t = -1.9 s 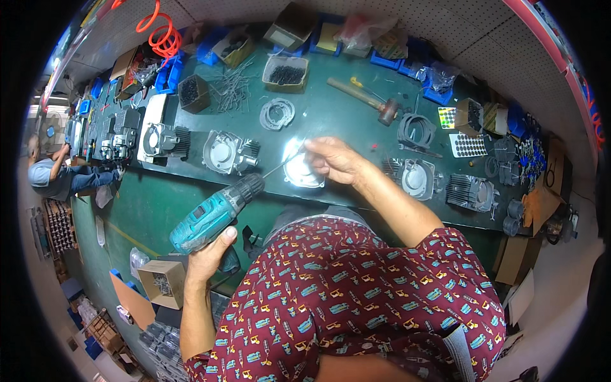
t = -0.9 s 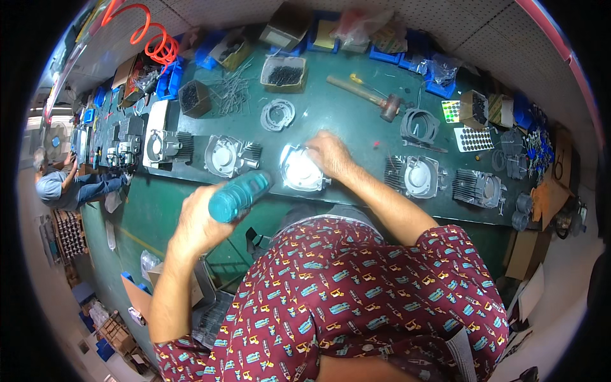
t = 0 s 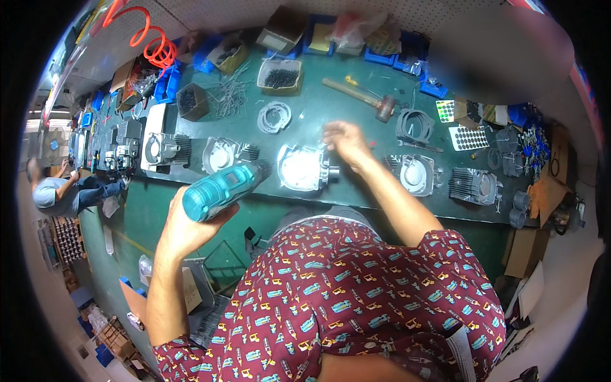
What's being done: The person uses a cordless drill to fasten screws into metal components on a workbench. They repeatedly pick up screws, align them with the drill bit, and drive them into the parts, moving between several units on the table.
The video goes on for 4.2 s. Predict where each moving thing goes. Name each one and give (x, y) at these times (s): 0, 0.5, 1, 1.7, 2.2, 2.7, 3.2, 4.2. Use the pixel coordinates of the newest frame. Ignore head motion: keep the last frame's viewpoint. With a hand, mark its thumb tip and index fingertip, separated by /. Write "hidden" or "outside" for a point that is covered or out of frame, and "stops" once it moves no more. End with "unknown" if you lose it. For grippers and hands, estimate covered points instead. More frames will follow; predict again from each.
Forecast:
teal cordless drill: (221, 191) (233, 212) (232, 214) (241, 220) (246, 226) (255, 216) (263, 187) (270, 195)
black screw: hidden (322, 150) (320, 151) (331, 160) hidden hidden hidden hidden
left hand: (235, 211)/(230, 193) (253, 228)/(247, 214) (251, 228)/(246, 216) (259, 233)/(254, 220) (260, 238)/(255, 231) (258, 229)/(251, 217) (265, 214)/(262, 196) (269, 216)/(263, 202)
right hand: (330, 138)/(323, 130) (331, 143)/(325, 147) (330, 143)/(326, 139) (344, 149)/(339, 146) (327, 149)/(331, 138) (315, 156)/(314, 148) (307, 156)/(307, 149) (298, 157)/(297, 150)

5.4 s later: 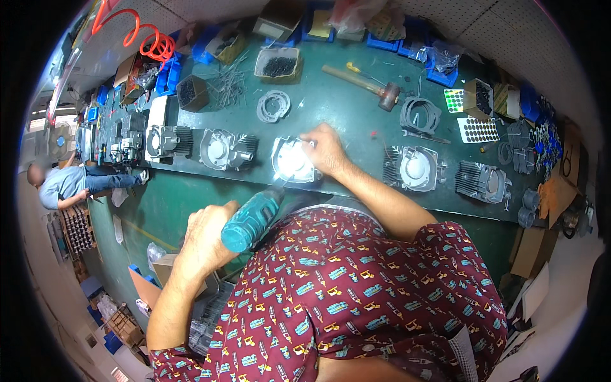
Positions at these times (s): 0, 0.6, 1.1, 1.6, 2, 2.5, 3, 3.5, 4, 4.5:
teal cordless drill: (251, 220) (249, 215) (249, 210) (238, 214) (223, 222) (241, 219) (251, 214) (235, 218) (212, 230) (214, 234)
left hand: (237, 235)/(235, 218) (237, 230)/(232, 217) (241, 218)/(236, 204) (236, 233)/(233, 214) (238, 238)/(231, 224) (248, 236)/(243, 220) (244, 228)/(236, 219) (238, 236)/(233, 216) (231, 245)/(224, 236) (235, 246)/(225, 235)
right hand: (304, 146)/(304, 139) (303, 146)/(303, 139) (305, 146)/(305, 139) (302, 145)/(303, 138) (306, 146)/(306, 137) (306, 146)/(305, 137) (305, 147)/(304, 137) (304, 174)/(293, 163) (309, 168)/(308, 167) (312, 171)/(305, 170)

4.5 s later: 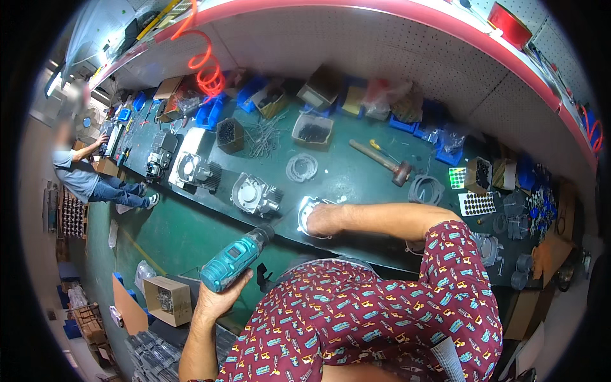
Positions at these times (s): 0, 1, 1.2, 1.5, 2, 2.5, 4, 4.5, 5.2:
teal cordless drill: (234, 260) (205, 227) (185, 217) (172, 219) (174, 208) (169, 195) (145, 181) (146, 181) (148, 164)
black screw: hidden hidden hidden hidden (233, 131) (234, 145) hidden hidden hidden
left hand: (251, 274)/(245, 263) (215, 236)/(211, 231) (193, 224)/(191, 221) (178, 224)/(179, 223) (179, 215)/(181, 212) (176, 203)/(180, 198) (144, 184)/(154, 189) (145, 183)/(155, 188) (146, 170)/(156, 174)
right hand: (325, 231)/(319, 228) (324, 137)/(325, 134) (291, 135)/(292, 130) (243, 142)/(246, 142) (237, 134)/(239, 134) (236, 144)/(238, 142) (218, 129)/(218, 130) (219, 123)/(220, 123) (207, 111)/(207, 111)

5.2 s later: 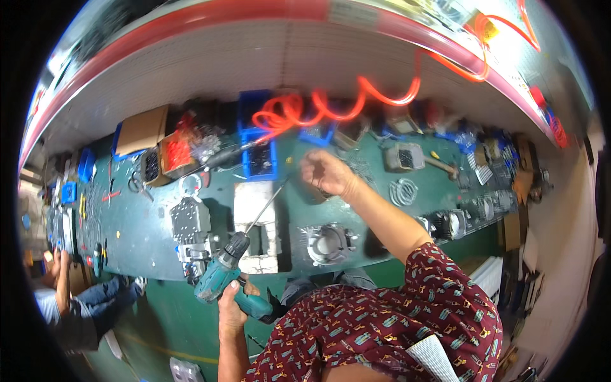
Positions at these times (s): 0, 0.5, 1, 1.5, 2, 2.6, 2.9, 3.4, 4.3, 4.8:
teal cordless drill: (221, 271) (300, 253) (399, 255) (418, 241) (402, 240) (395, 243) stops
black screw: (305, 164) (404, 195) (463, 228) (469, 238) (453, 247) (448, 248) (449, 249) (450, 250) (447, 252) (446, 253)
left hand: (234, 283)/(244, 277) (314, 270)/(317, 264) (406, 273)/(398, 265) (423, 262)/(412, 256) (408, 259)/(398, 250) (400, 262)/(394, 252) (399, 262)/(394, 253) (398, 261)/(392, 252) (398, 265)/(392, 254) (397, 267)/(390, 259)
right hand: (310, 156)/(308, 156) (412, 200)/(411, 196) (467, 231)/(463, 226) (472, 242)/(469, 236) (459, 250)/(454, 246) (454, 250)/(450, 247) (455, 250)/(451, 250) (456, 246)/(449, 253) (452, 246)/(447, 258) (450, 247)/(446, 259)

